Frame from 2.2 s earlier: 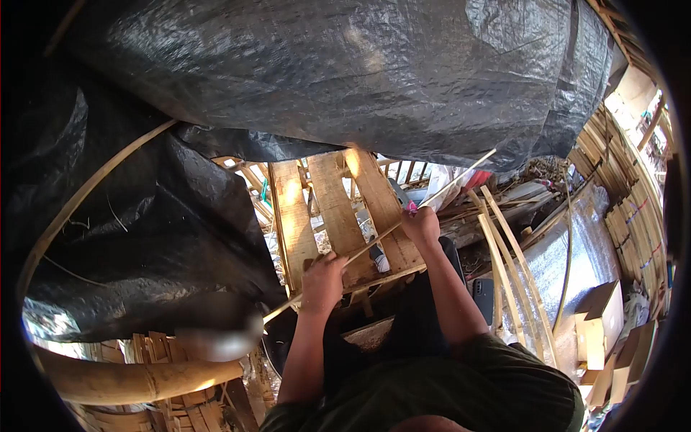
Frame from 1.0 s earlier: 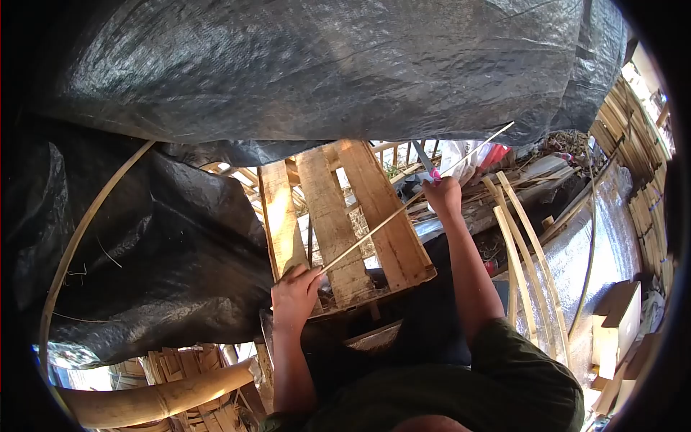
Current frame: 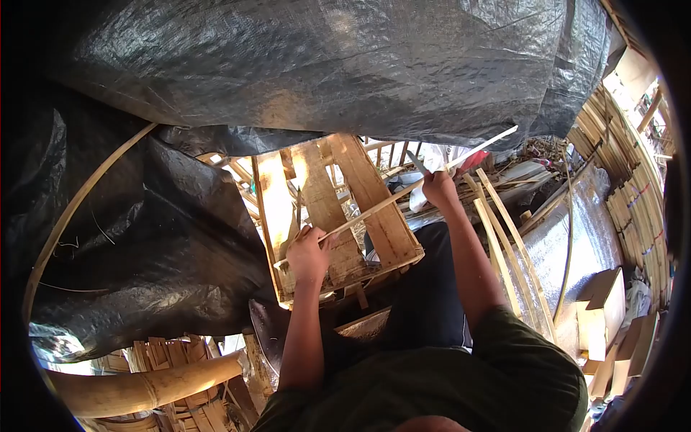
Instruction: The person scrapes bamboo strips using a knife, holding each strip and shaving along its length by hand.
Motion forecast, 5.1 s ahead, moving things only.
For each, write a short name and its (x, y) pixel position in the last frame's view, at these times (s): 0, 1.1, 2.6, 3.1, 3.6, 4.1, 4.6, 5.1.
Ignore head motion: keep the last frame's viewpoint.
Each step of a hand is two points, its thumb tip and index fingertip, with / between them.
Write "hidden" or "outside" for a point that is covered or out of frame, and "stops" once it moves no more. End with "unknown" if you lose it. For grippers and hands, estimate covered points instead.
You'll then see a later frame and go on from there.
knife with pink handle: (425, 173) (426, 178) (413, 185) (407, 196) (430, 191) (424, 186) (416, 190) (398, 196)
right hand: (426, 170)/(430, 183) (421, 182)/(428, 192) (416, 184)/(420, 192) (411, 193)/(414, 199) (430, 188)/(433, 197) (427, 183)/(428, 194) (421, 187)/(422, 196) (400, 193)/(405, 202)

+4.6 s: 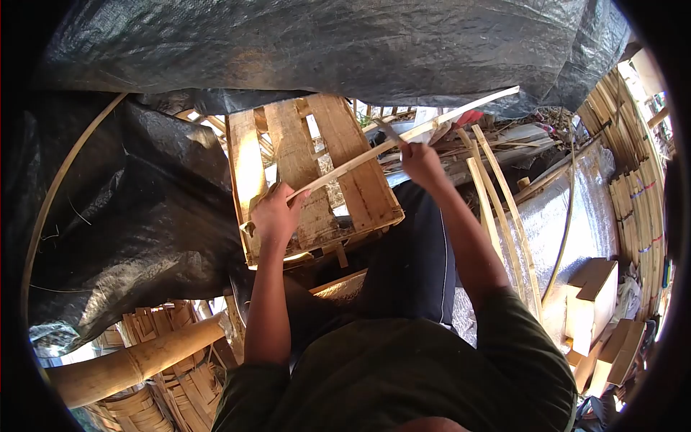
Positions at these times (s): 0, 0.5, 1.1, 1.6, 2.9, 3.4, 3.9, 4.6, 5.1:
long thin bamboo strip: (380, 149) (378, 152) (371, 157) (370, 156) (355, 165) (352, 166) (349, 167) (358, 167) (343, 196)
knife with pink handle: (401, 144) (379, 150) (377, 152) (386, 148) (351, 166) (326, 181) (351, 161) (333, 173) (301, 216)
left hand: (307, 193)/(288, 198) (307, 194)/(289, 200) (307, 194)/(289, 198) (306, 194)/(290, 198) (304, 196)/(289, 198) (304, 196)/(289, 198) (303, 195)/(288, 196) (294, 211)/(290, 202) (246, 282)/(240, 259)
right hand: (406, 141)/(408, 150) (381, 147)/(387, 157) (378, 150)/(385, 158) (380, 152)/(395, 151) (352, 175)/(360, 180) (332, 176)/(340, 172) (340, 168)/(354, 174) (336, 181)/(342, 174) (312, 218)/(311, 214)

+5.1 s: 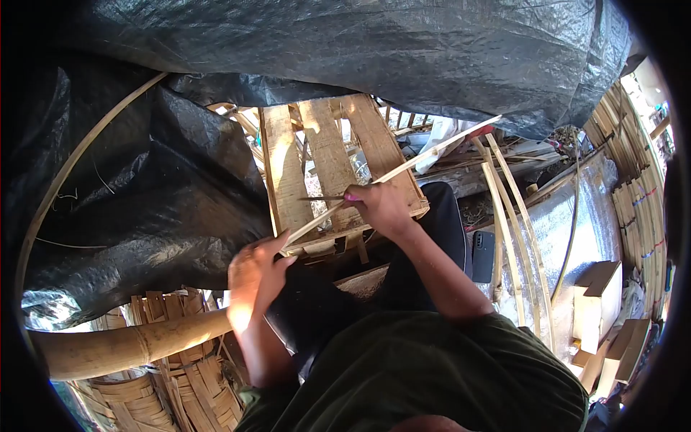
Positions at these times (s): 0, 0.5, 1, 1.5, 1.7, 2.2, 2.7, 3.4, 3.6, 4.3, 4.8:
long thin bamboo strip: (384, 178) (370, 181) (395, 163) (381, 151) (381, 148) (375, 149) (375, 152) (376, 148) (379, 148) (380, 150) (368, 158)
knife with pink handle: (341, 198) (344, 193) (395, 173) (384, 155) (382, 152) (381, 155) (389, 148) (369, 170) (379, 157) (354, 180) (360, 176)
left hand: (285, 256)/(282, 231) (290, 267)/(293, 249) (335, 238)/(337, 220) (315, 208)/(318, 202) (309, 207)/(311, 206) (310, 211)/(310, 214) stops
right hand: (352, 199)/(351, 197) (350, 202)/(351, 198) (399, 180)/(403, 171) (390, 156)/(397, 167) (383, 152)/(392, 164) (380, 156)/(391, 174) (387, 145)/(398, 159) (372, 166)/(382, 179) (375, 162)/(386, 174) (360, 179)/(368, 190) (367, 185)/(372, 186)

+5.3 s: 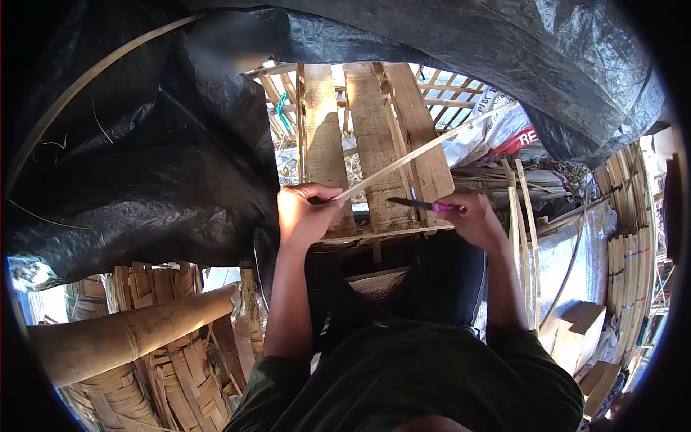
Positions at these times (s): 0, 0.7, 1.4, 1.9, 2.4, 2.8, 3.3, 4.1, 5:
long thin bamboo strip: (416, 153) (426, 140) (433, 130) (442, 132) (437, 154) (424, 174) (441, 181) (495, 169) (461, 154)
knife with pink handle: (430, 206) (454, 161) (466, 141) (470, 144) (480, 151) (467, 154) (502, 155) (510, 194) (518, 203)
left hand: (341, 202)/(340, 190) (343, 191)/(341, 175) (343, 181)/(342, 166) (352, 187)/(351, 172) (336, 209)/(331, 189) (284, 228)/(290, 215) (178, 227)/(213, 197) (450, 187)/(458, 126) (410, 129)/(431, 128)
right hand: (437, 211)/(437, 205) (455, 168)/(455, 163) (469, 151)/(469, 147) (473, 145)/(475, 148) (475, 153)/(484, 134) (470, 153)/(465, 141) (510, 163)/(505, 153) (530, 186)/(528, 184) (518, 211)/(524, 193)

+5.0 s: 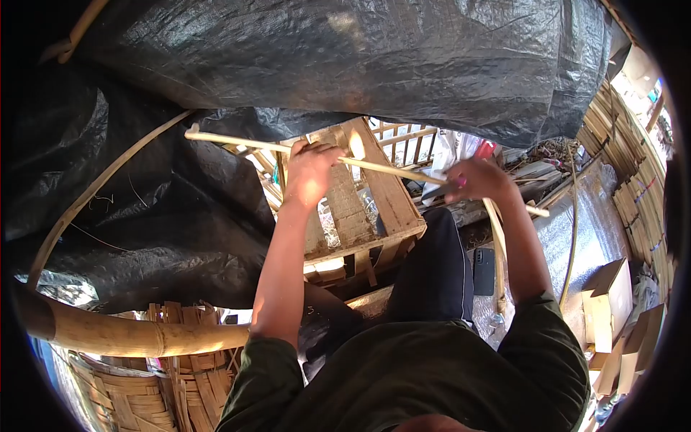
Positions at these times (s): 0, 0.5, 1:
long thin bamboo strip: (373, 166) (411, 181) (453, 92)
knife with pink handle: (449, 188) (452, 200) (453, 155)
left hand: (326, 161)/(339, 156) (346, 177)/(342, 170) (460, 116)/(448, 78)
right hand: (451, 194)/(453, 178) (459, 205)/(459, 200) (438, 155)/(444, 147)

